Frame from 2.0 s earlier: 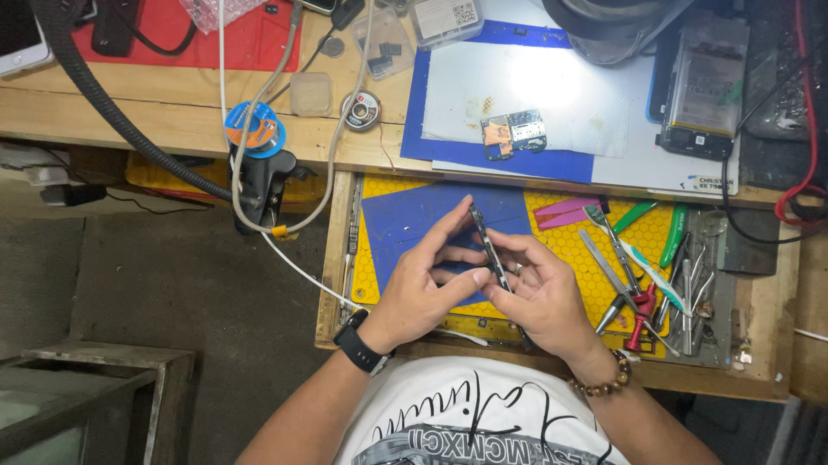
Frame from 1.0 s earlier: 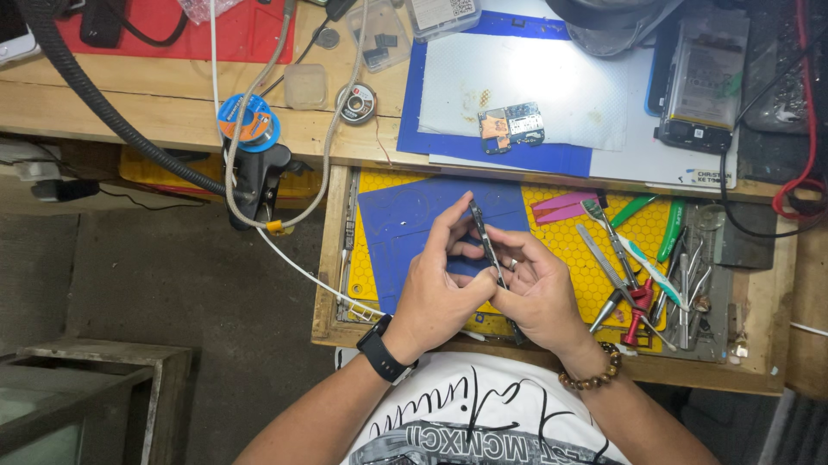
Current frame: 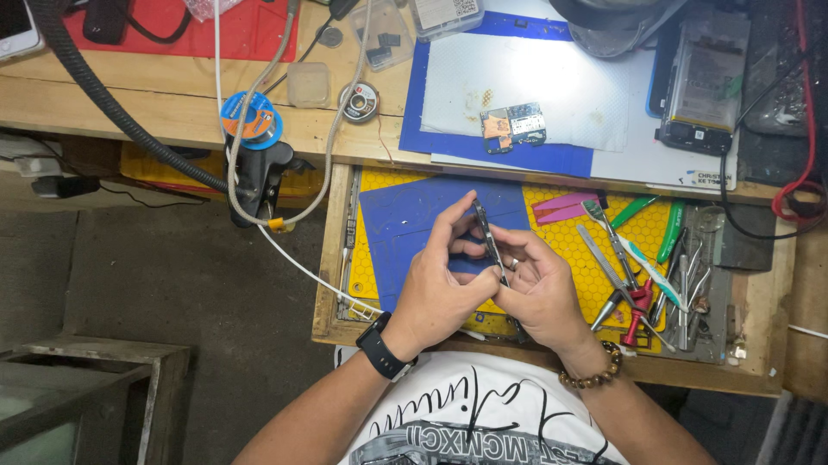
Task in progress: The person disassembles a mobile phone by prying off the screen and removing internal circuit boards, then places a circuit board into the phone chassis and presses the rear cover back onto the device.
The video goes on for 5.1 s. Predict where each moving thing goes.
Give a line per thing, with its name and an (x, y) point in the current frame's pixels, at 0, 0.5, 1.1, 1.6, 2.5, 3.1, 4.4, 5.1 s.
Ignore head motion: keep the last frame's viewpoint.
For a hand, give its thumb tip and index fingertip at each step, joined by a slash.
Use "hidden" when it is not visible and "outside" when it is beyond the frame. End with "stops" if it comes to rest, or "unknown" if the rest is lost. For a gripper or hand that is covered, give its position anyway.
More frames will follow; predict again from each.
black smartphone with cracked screen: (499, 267) (488, 270) (487, 285) (488, 285) (507, 277) (508, 273) stops
left hand: (497, 272)/(471, 192) (489, 244)/(476, 219) (491, 245)/(477, 221) (495, 243)/(482, 217) (477, 226)/(482, 224) (476, 222)/(478, 223) stops
right hand: (486, 284)/(491, 230) (493, 282)/(476, 246) (503, 277)/(486, 248) (505, 276)/(489, 244) (546, 265)/(479, 227) (548, 260)/(477, 226) (552, 256)/(478, 224) (553, 253)/(480, 226)

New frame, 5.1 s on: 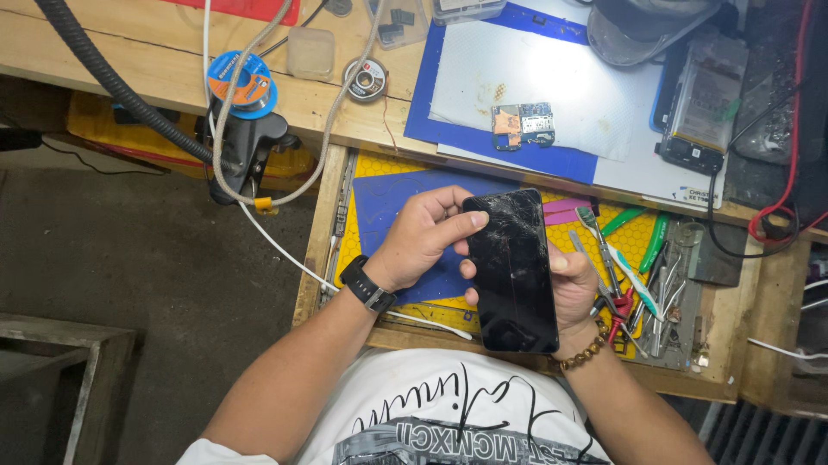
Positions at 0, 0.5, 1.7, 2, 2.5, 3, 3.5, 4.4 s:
left hand: (482, 218)/(480, 222) (480, 216)/(481, 220) (484, 242)/(477, 237) (483, 244)/(477, 239) (485, 242)/(477, 237) stops

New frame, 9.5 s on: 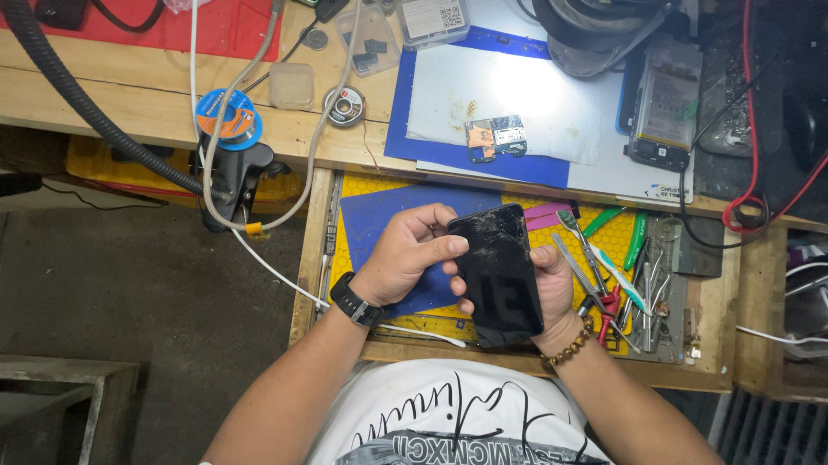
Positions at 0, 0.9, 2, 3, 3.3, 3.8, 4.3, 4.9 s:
black smartphone with cracked screen: (497, 274) (496, 269) (496, 256) (505, 259) (501, 261) (472, 243) (466, 250) (469, 253)
left hand: (463, 244)/(458, 239) (462, 230)/(461, 228) (449, 214)/(466, 201) (453, 222)/(462, 220) (453, 222)/(456, 213) (464, 251)/(476, 207) (463, 250)/(474, 212) (466, 252)/(477, 215)
right hand: (537, 252)/(463, 243) (537, 247)/(465, 235) (534, 245)/(475, 210) (551, 241)/(471, 222) (536, 258)/(486, 222) (462, 271)/(490, 209) (493, 244)/(497, 226) (487, 240)/(498, 228)

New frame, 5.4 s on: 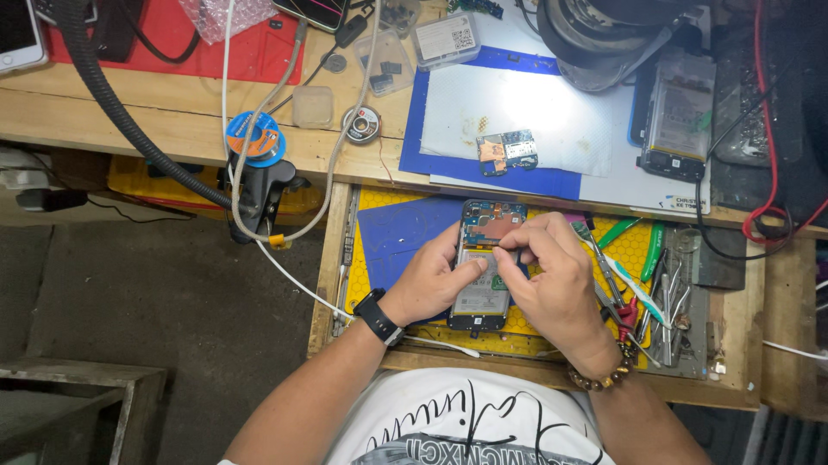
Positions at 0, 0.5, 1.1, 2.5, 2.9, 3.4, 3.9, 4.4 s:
black smartphone with cracked screen: (486, 264) (486, 264) (488, 269) (490, 266) (487, 266) (486, 264) (461, 267) (447, 264)
circuit board with large copper shield: (493, 222) (493, 222) (499, 225) (500, 228) (499, 230) (510, 229) (576, 198) (583, 196)
left hand: (485, 263)/(496, 226) (484, 263)/(495, 226) (487, 267)/(499, 228) (492, 255)/(501, 231) (492, 251)/(498, 229) (489, 248)/(498, 231) (478, 238)/(474, 220) (493, 250)/(485, 217)
right hand: (498, 252)/(506, 239) (498, 249)/(506, 240) (489, 254)/(498, 245) (511, 217)/(518, 216) (516, 216)/(524, 220) (527, 219)/(532, 210) (596, 198)/(610, 188) (595, 207)/(607, 190)

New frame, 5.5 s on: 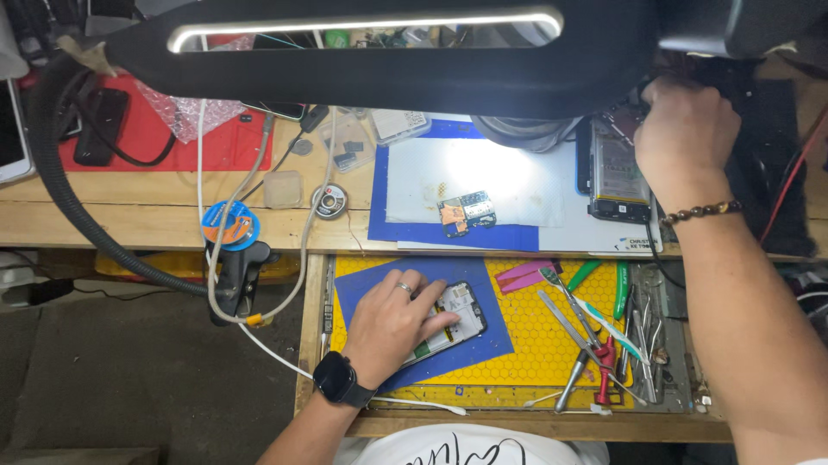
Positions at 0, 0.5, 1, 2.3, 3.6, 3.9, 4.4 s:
circuit board with copper and silver shields: (467, 213) (469, 214) (476, 214) (473, 212) (476, 233) stops
left hand: (453, 317)/(441, 287) (456, 247)/(446, 203) (444, 227)/(449, 189) (442, 223)/(440, 177) (446, 248)/(445, 202) stops
right hand: (655, 118)/(650, 97) (504, 235)/(502, 192) (492, 226)/(493, 204) (480, 223)/(492, 187) (485, 247)/(489, 199) stops

